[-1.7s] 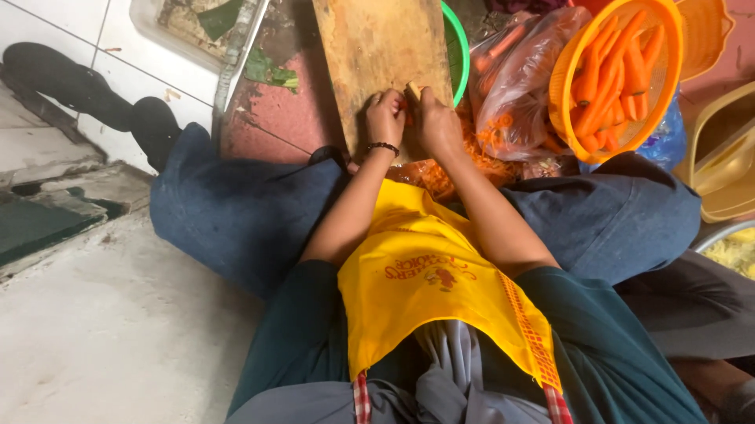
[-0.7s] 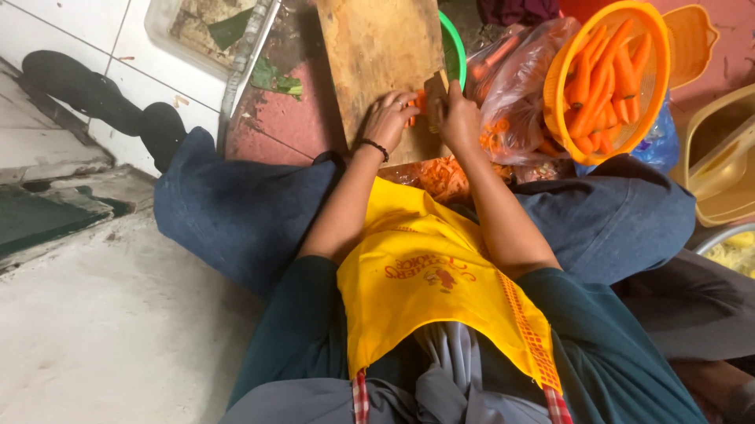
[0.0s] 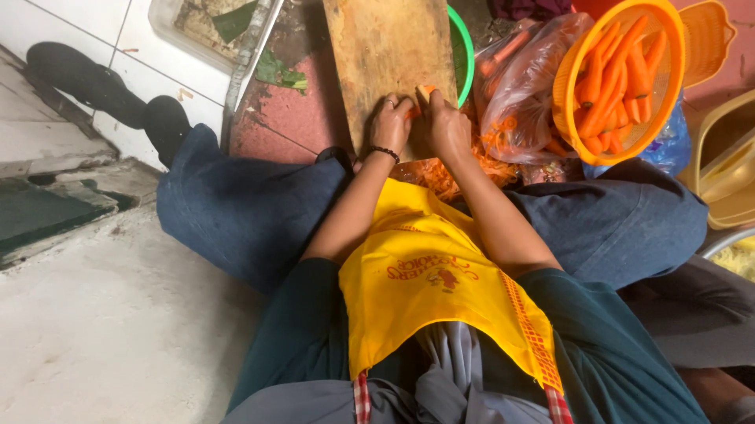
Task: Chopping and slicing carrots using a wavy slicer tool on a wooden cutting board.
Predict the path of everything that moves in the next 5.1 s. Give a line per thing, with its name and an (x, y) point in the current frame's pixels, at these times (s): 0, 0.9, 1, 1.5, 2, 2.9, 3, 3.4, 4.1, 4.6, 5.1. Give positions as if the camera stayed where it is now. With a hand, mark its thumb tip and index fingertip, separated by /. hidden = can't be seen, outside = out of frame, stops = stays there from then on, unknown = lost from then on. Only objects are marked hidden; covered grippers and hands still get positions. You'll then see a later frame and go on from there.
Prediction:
wavy slicer with wooden handle: (425, 98) (414, 100) (418, 98) (415, 98) (449, 86) (423, 116) (431, 99) (417, 98) (406, 98) (416, 103) (428, 105)
short carrot piece: (414, 111) (412, 113) (411, 113) (419, 106) (428, 100) (388, 103) (403, 113) (410, 118) (409, 119) (401, 111) (410, 107)
left hand: (407, 117)/(412, 105) (405, 114)/(409, 106) (404, 115)/(408, 108) (404, 113)/(404, 109) (419, 108)/(420, 94) (378, 83)/(379, 82) (394, 99)/(395, 96) (402, 112)/(399, 106) (400, 112)/(401, 108) (397, 110)/(398, 100) (402, 115)/(407, 101)
right hand: (424, 111)/(433, 105) (419, 110)/(426, 101) (421, 110)/(428, 103) (417, 110)/(425, 104) (449, 93)/(461, 84) (420, 112)/(429, 106) (430, 102)/(440, 96) (420, 108)/(431, 106) (418, 110)/(422, 104) (420, 104)/(429, 100) (430, 105)/(439, 105)

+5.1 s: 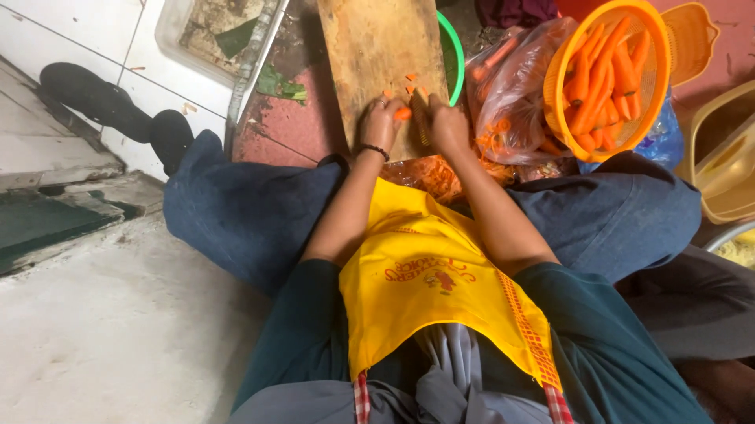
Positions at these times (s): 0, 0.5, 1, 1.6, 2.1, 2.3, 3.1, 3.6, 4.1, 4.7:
wooden cutting board: (383, 66) (383, 66) (383, 66) (383, 66) (383, 66) (399, 75) (406, 72) (387, 82) (380, 86) (395, 83)
wavy slicer with wooden handle: (421, 111) (409, 103) (410, 102) (401, 107) (406, 107) (404, 107) (429, 81) (427, 86) (425, 127) (453, 70)
short carrot piece: (402, 113) (420, 95) (424, 96) (422, 99) (429, 97) (433, 100) hidden hidden hidden hidden
left hand: (397, 122)/(401, 108) (397, 118)/(402, 109) (398, 116)/(401, 112) (394, 117)/(395, 113) (355, 98)/(343, 87) (354, 88)/(342, 93) (355, 98)/(343, 110) (340, 115)/(330, 123) (333, 120)/(321, 126) (342, 120)/(330, 129)
right hand: (423, 111)/(432, 110) (415, 113)/(420, 106) (415, 114)/(422, 109) (411, 115)/(417, 112) (407, 119)/(417, 110) (405, 117)/(411, 106) (437, 91)/(441, 86) (431, 97)/(439, 91) (421, 132)/(430, 124) (449, 79)/(458, 62)

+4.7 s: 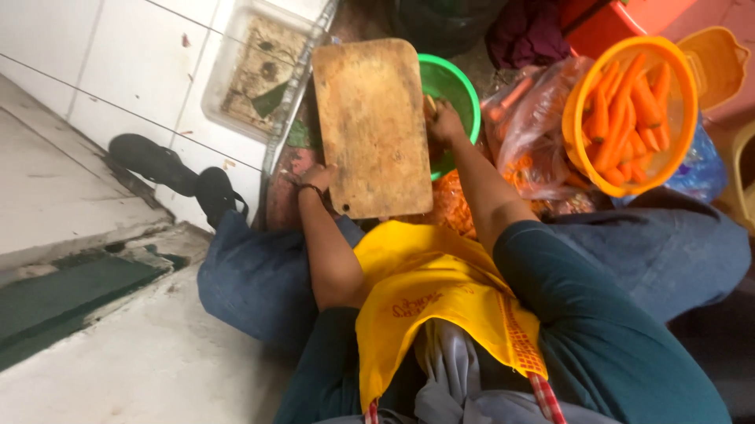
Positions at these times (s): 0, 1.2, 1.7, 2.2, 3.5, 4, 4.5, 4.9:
wooden cutting board: (372, 128) (392, 129) (397, 129) (374, 117) stops
wavy slicer with wooden handle: (431, 108) (452, 107) (500, 87) (424, 163) (425, 136) (424, 136) (489, 150) (424, 131)
long thin peeled carrot: hidden hidden (460, 97) (397, 121) (382, 104) stops
peeled carrot: hidden hidden hidden (392, 135) (388, 158) (389, 156) (424, 151) (400, 150)
left hand: (334, 164)/(326, 172) (357, 164)/(352, 172) (368, 164)/(358, 173) (395, 130)/(371, 115) (413, 154)/(416, 145) (414, 155)/(417, 143) (409, 162)/(404, 143) (389, 164)/(386, 151)
right hand: (427, 117)/(434, 101) (445, 121)/(454, 117) (491, 96)/(506, 100) (431, 155)/(435, 152) (429, 147)/(436, 142) (425, 151)/(432, 141) (495, 164)/(497, 156) (427, 140)/(436, 136)

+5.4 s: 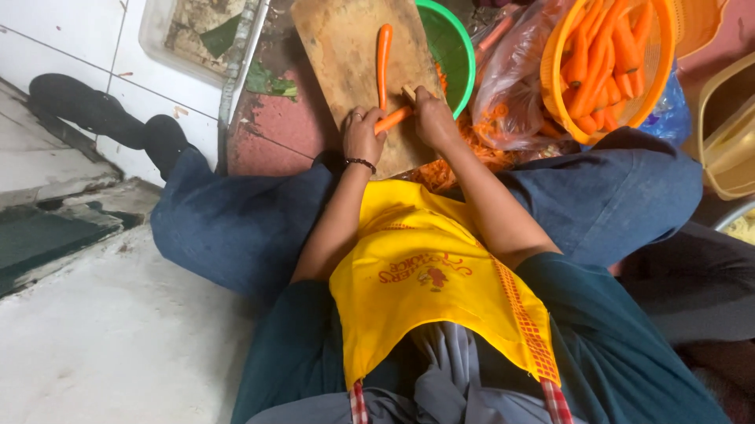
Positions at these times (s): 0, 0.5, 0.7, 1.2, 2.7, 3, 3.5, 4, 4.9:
wavy slicer with wooden handle: (409, 95) (384, 108) (383, 110) (400, 104) (395, 100) (401, 100) (393, 99) (390, 97) (381, 108)
left hand: (385, 133)/(383, 118) (381, 130)/(381, 118) (378, 127)/(380, 118) (391, 132)/(387, 115) (396, 109)/(394, 107) (396, 103)/(393, 102) (392, 104)/(390, 105) (391, 103)/(387, 103) (380, 120)/(378, 115)
right hand: (419, 110)/(420, 101) (396, 126)/(398, 112) (396, 126)/(397, 112) (404, 117)/(412, 106) (401, 116)/(409, 107) (405, 115)/(409, 90) (397, 108)/(402, 86) (395, 113)/(398, 86) (396, 121)/(398, 111)

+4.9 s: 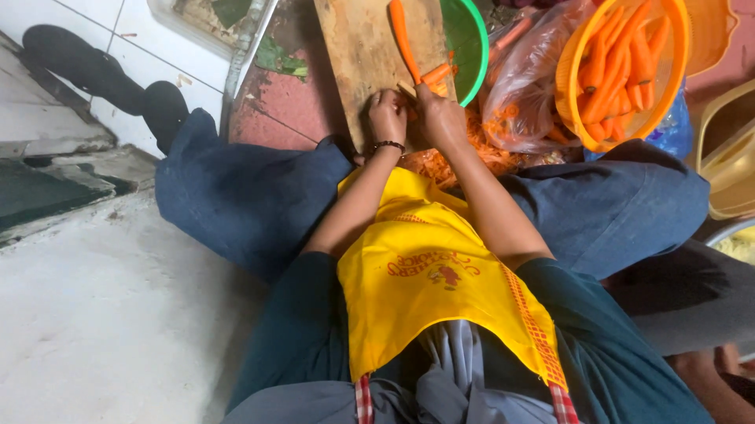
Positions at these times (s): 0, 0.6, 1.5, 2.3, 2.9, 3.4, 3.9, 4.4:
wavy slicer with wooden handle: (407, 91) (409, 89) (431, 102) (411, 87) (409, 96) stops
right hand: (420, 106)/(424, 96) (418, 103)/(421, 94) (441, 110)/(447, 104) (420, 103)/(422, 91) (423, 104)/(423, 94) (419, 102)/(420, 91) (422, 104)/(425, 96) (416, 107)/(422, 98)

